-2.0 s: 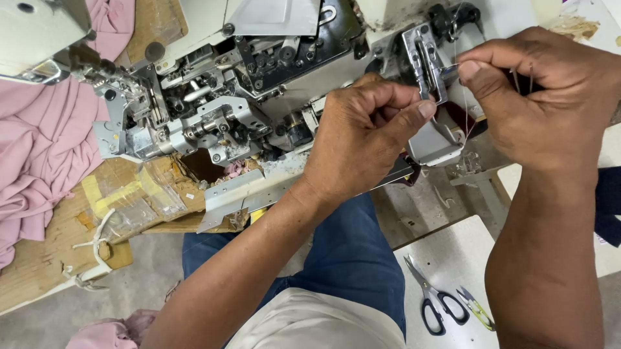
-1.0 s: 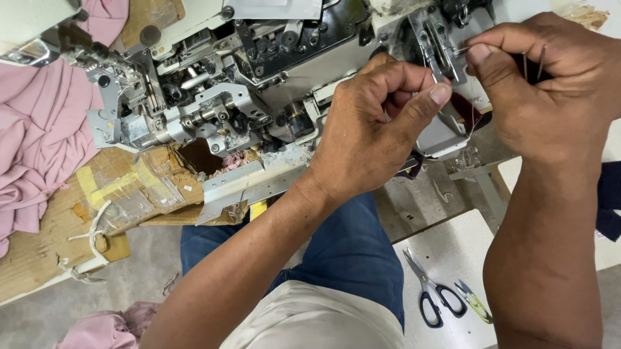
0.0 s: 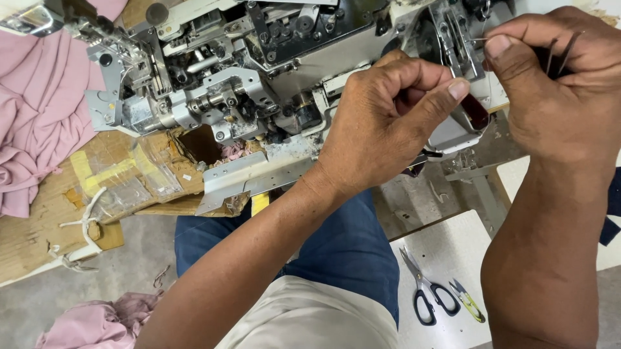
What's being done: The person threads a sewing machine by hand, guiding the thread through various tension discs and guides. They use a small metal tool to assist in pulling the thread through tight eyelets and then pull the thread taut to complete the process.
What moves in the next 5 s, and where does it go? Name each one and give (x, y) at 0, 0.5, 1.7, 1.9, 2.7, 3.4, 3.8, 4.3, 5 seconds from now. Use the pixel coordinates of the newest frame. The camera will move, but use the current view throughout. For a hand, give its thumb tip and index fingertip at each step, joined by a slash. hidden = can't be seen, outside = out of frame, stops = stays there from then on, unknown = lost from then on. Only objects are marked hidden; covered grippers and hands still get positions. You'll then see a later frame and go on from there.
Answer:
metal tweezers: (557, 58) (564, 55) (565, 36) (573, 27) (580, 17) (583, 12) (587, 3) stops
left hand: (459, 88)/(459, 95) (459, 88)/(456, 98) (457, 87)/(449, 101) (453, 87)/(445, 106) (456, 88)/(449, 107) (457, 89)/(448, 110) (455, 89)/(446, 102) (440, 79)/(450, 81) (438, 56)/(428, 88)
right hand: (493, 27)/(487, 35) (498, 30)/(493, 34) (480, 27)/(477, 29) (482, 28)/(484, 26) (488, 29)/(490, 23) (489, 34)/(490, 24) (489, 29)/(492, 21) (493, 25)/(493, 20) (501, 27)/(499, 16)

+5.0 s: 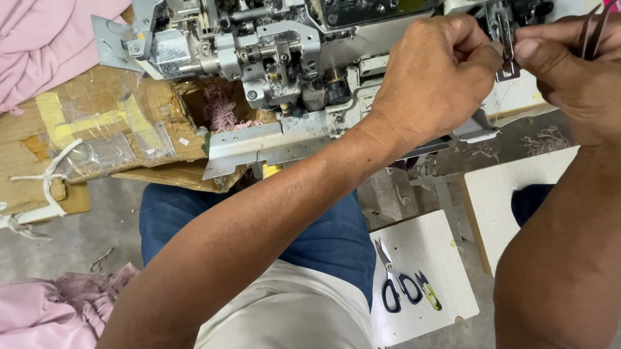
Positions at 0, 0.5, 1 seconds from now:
metal tweezers: (592, 32) outside (582, 93)
thin white sewing thread: (508, 44) (469, 48) (297, 160)
left hand: (491, 48)/(477, 75) (437, 55)/(435, 82) (222, 144)/(223, 163)
right hand: (521, 39)/(518, 30) (582, 59)/(583, 30) (525, 78)/(535, 64)

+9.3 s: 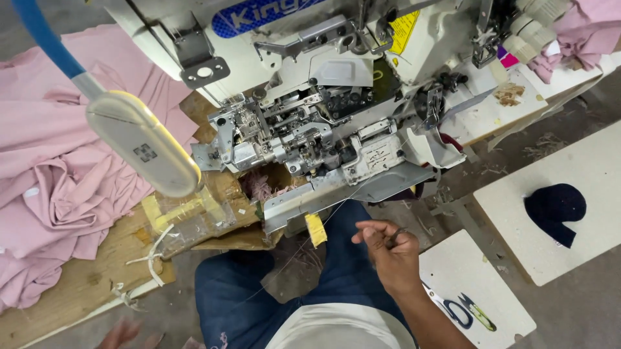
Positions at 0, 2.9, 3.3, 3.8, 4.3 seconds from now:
metal tweezers: (391, 239) hidden (474, 304) (406, 209) (436, 212)
thin white sewing thread: (303, 247) (340, 251) (366, 289) (335, 233) (343, 215)
left hand: (178, 330)/(154, 288) (188, 276)/(169, 300) (349, 286)/(360, 283) (317, 265)/(311, 252) (303, 236)/(306, 240)
right hand: (366, 230)/(357, 227) (324, 334)/(305, 316) (401, 302)/(386, 301) (371, 204)/(362, 210) (381, 193)/(394, 188)

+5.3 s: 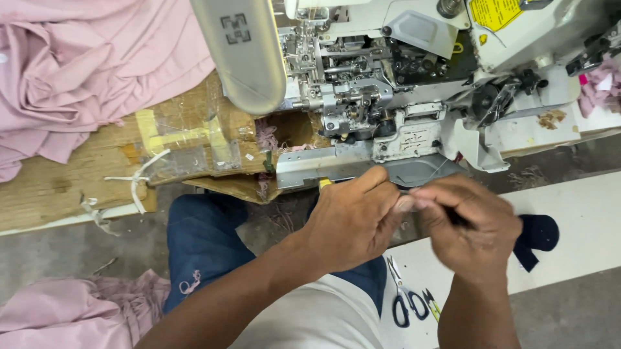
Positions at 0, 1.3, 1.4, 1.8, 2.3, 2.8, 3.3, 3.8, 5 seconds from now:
metal tweezers: (456, 217) (526, 108) (526, 107) (520, 105) (518, 104) (524, 102) (524, 100) (525, 96) (502, 98)
thin white sewing thread: (408, 193) (490, 85) (489, 84) (484, 84) (481, 85) (484, 84) (485, 84) (486, 84) hidden
left hand: (407, 205)/(386, 210) (313, 239)/(308, 236) (312, 239)/(306, 237) (334, 230)/(323, 228) (367, 219)/(354, 220) (351, 225)/(335, 226) (338, 228)/(327, 227) (333, 228)/(322, 228) (486, 88)/(475, 90)
right hand: (421, 199)/(420, 191) (513, 89)/(503, 83) (511, 89)/(502, 83) (505, 88)/(498, 83) (500, 86)/(494, 79) (505, 83)/(498, 81) (508, 86)/(498, 84) (509, 84)/(499, 86) (490, 93)/(496, 89)

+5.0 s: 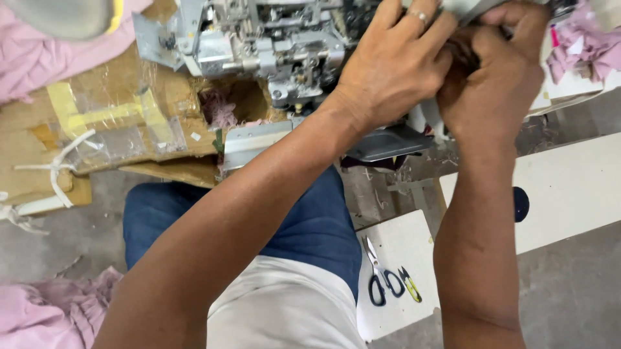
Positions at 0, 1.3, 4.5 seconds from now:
metal tweezers: (466, 56) (454, 166) hidden
thin white sewing thread: hidden (361, 131) (326, 182)
left hand: (446, 41)/(435, 46) (305, 166)/(301, 171) (273, 248)/(281, 223)
right hand: (453, 52)/(459, 46) (417, 147)/(432, 121) unknown

